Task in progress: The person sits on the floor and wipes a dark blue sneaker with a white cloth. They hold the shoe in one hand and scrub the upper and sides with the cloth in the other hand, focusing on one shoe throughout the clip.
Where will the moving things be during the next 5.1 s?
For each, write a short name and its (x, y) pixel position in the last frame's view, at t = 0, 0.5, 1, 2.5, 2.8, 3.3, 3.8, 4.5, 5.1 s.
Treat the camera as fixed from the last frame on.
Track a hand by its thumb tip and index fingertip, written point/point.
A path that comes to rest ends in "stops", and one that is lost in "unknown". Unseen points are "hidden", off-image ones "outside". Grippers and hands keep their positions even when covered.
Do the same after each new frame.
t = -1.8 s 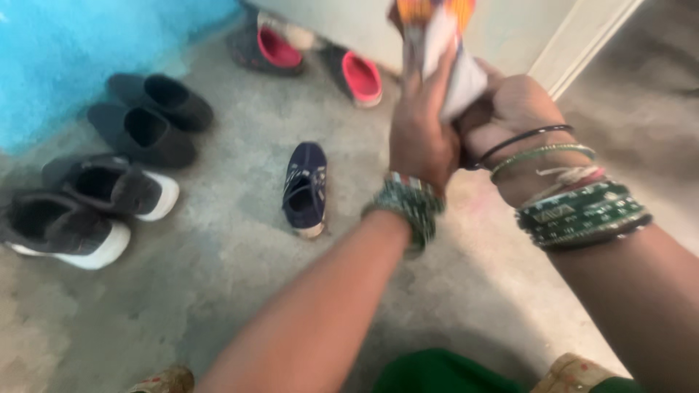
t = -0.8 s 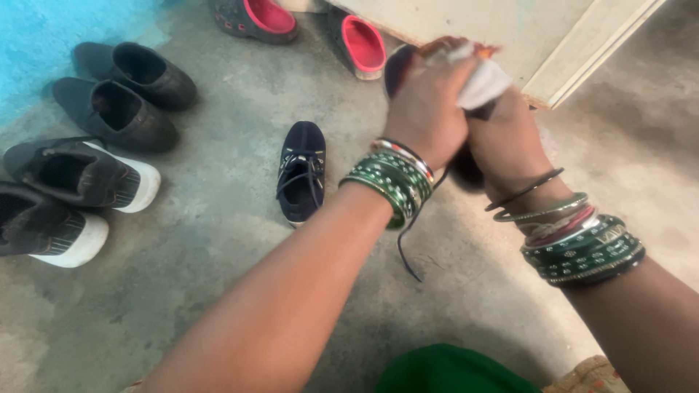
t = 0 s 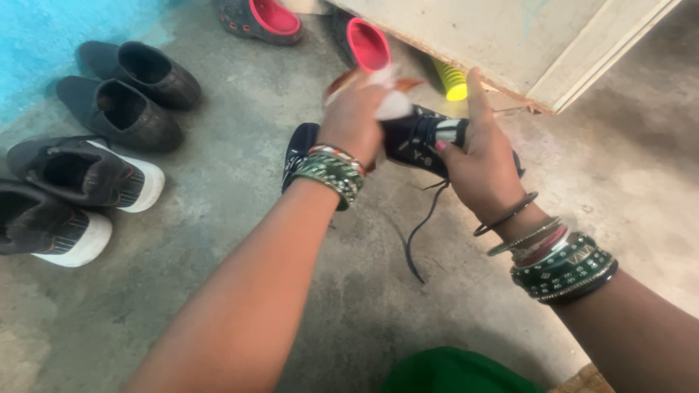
dark blue lace-up sneaker: (428, 142) (427, 176) (414, 212) (409, 209) (412, 214) (407, 209) stops
white cloth with orange border: (380, 92) (373, 130) (405, 164) (370, 173) (396, 176) (407, 178) (408, 178) (383, 168) (375, 170)
left hand: (376, 106)/(396, 91) (382, 157)/(405, 136) (411, 191)/(412, 154) (391, 181)/(384, 166) (402, 203)/(413, 179) (424, 205)/(434, 178) (430, 202)/(439, 186) (369, 182)/(382, 173) (365, 191)/(373, 160)
right hand: (445, 149)/(483, 70) (441, 171)/(455, 130) (422, 195)/(414, 178) (439, 174)/(417, 185) (440, 173)/(417, 188) (451, 171)/(415, 179) (447, 172)/(415, 178) (447, 174)/(414, 185) (450, 173)/(417, 185)

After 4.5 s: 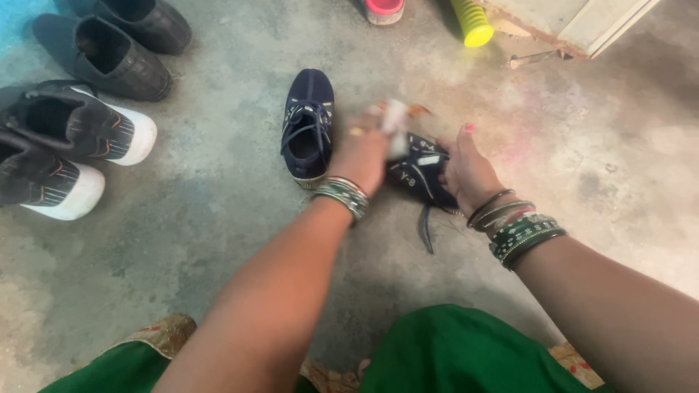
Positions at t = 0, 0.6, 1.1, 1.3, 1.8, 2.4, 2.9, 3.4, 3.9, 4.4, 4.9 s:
white cloth with orange border: (393, 122) (384, 122) (399, 127) (374, 119) (387, 126) (398, 125) (376, 123) (386, 129) (415, 137) (418, 134) (419, 140)
left hand: (377, 137)/(392, 128) (373, 146)/(383, 111) (385, 150)/(391, 144) (375, 144)/(383, 130) (373, 144)/(393, 112) (392, 153)/(396, 154) (361, 144)/(379, 110) (372, 147)/(381, 128) (408, 154)/(411, 128) (454, 161)/(454, 134) (458, 165)/(469, 139)
right hand: (464, 128)/(426, 142) (467, 126)/(429, 142) (467, 127)/(427, 142) (468, 128)/(428, 143) (467, 127)/(428, 144) (465, 127)/(425, 143) (466, 128)/(427, 144) (468, 127)/(425, 143) (468, 129)/(431, 135) (471, 128)/(432, 138) (473, 128)/(437, 131)

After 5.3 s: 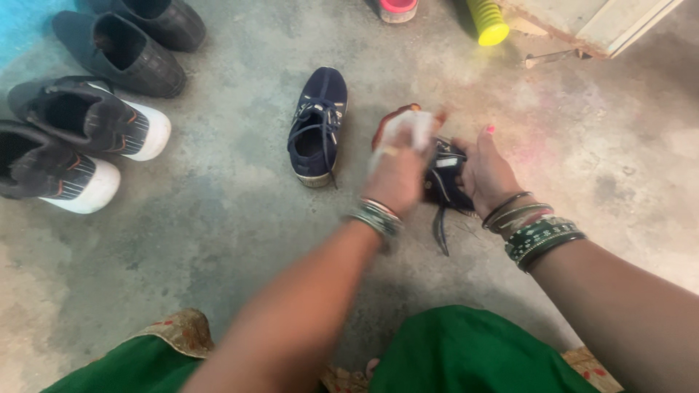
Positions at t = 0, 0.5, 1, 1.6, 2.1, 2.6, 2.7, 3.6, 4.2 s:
dark blue lace-up sneaker: (439, 171) (427, 166) (423, 167) (425, 168) (430, 167) (438, 175) (428, 166) (418, 156) (417, 162)
white cloth with orange border: (407, 131) (397, 126) (388, 125) (388, 125) (403, 129) (426, 135) (395, 124) (456, 138) (434, 141)
left hand: (423, 155)/(427, 139) (380, 145)/(393, 119) (377, 145)/(393, 123) (372, 145)/(387, 117) (390, 149)/(399, 134) (421, 152)/(425, 135) (389, 145)/(401, 124) (475, 165)/(483, 148) (467, 176)/(475, 167)

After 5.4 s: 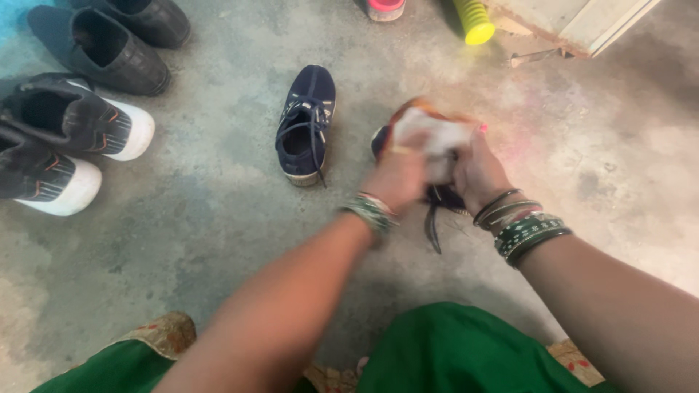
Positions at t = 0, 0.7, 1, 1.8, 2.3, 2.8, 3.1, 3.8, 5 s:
dark blue lace-up sneaker: (426, 172) (418, 163) (407, 156) (424, 165) (429, 172) (411, 160) (427, 169) (408, 155) (412, 157)
white cloth with orange border: (428, 135) (372, 116) (434, 139) (399, 123) (425, 133) (435, 132) (400, 121) (437, 130) (453, 126)
left hand: (428, 160)/(434, 132) (364, 144)/(376, 128) (455, 173)/(461, 153) (388, 151)/(382, 136) (409, 161)/(421, 146) (448, 160)/(459, 138) (399, 153)/(405, 139) (462, 161)/(464, 140) (461, 171)/(471, 153)
right hand: (479, 125)/(441, 130) (480, 122)/(434, 140) (474, 126)/(441, 134) (479, 121)/(431, 139) (477, 122)/(434, 130) (478, 122)/(436, 131) (477, 122)/(429, 140) (480, 122)/(437, 130) (482, 120)/(442, 127)

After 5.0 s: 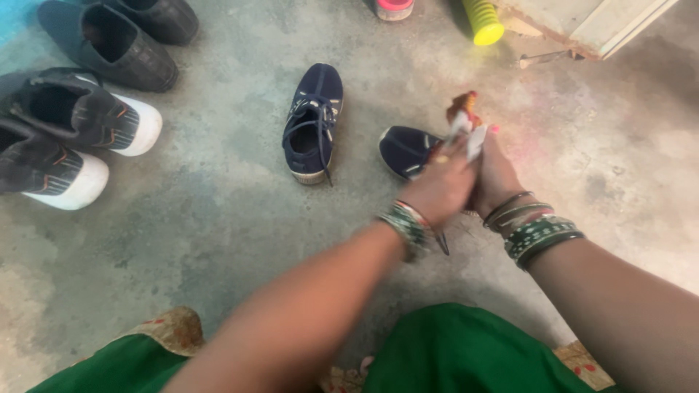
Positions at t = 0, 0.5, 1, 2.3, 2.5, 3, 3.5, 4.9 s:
dark blue lace-up sneaker: (421, 159) (423, 159) (418, 159) (419, 157) (433, 168) stops
white cloth with orange border: (463, 129) (464, 137) (445, 131) (458, 130) (402, 131) (398, 126) (424, 135) (429, 126)
left hand: (470, 174)/(481, 155) (469, 179)/(476, 160) (452, 165)/(451, 129) (445, 166)/(458, 137) (386, 147)/(399, 124) (390, 136)/(400, 120) (405, 149)/(411, 143) (430, 164)/(430, 143)
right hand: (492, 123)/(450, 129) (490, 126)/(450, 134) (488, 126)/(443, 138) (489, 124)/(449, 133) (489, 125)/(443, 142) stops

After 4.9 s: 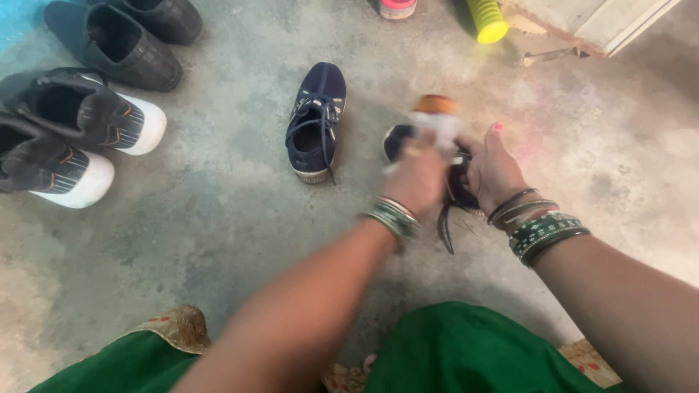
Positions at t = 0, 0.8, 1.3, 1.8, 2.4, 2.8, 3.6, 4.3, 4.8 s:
dark blue lace-up sneaker: (439, 168) (427, 158) (443, 164) (460, 137) (451, 118) (437, 155) (417, 136) (406, 134) (403, 138)
white cloth with orange border: (434, 126) (460, 130) (412, 130) (458, 73) (411, 100) (416, 100) (424, 72) (486, 87) (471, 84)
left hand: (435, 164)/(435, 143) (453, 163)/(463, 140) (389, 151)/(407, 125) (443, 126)/(465, 104) (434, 139)/(444, 104) (414, 126)/(432, 102) (443, 105)/(457, 92) (465, 122)/(484, 113) (456, 122)/(470, 113)
right hand: (496, 124)/(447, 137) (487, 126)/(452, 129) (465, 189)/(477, 171) (477, 112)/(475, 118) (461, 117)/(467, 120) (444, 173)/(458, 158) (461, 136)/(500, 98) (470, 135)/(505, 81) (464, 140)/(496, 84)

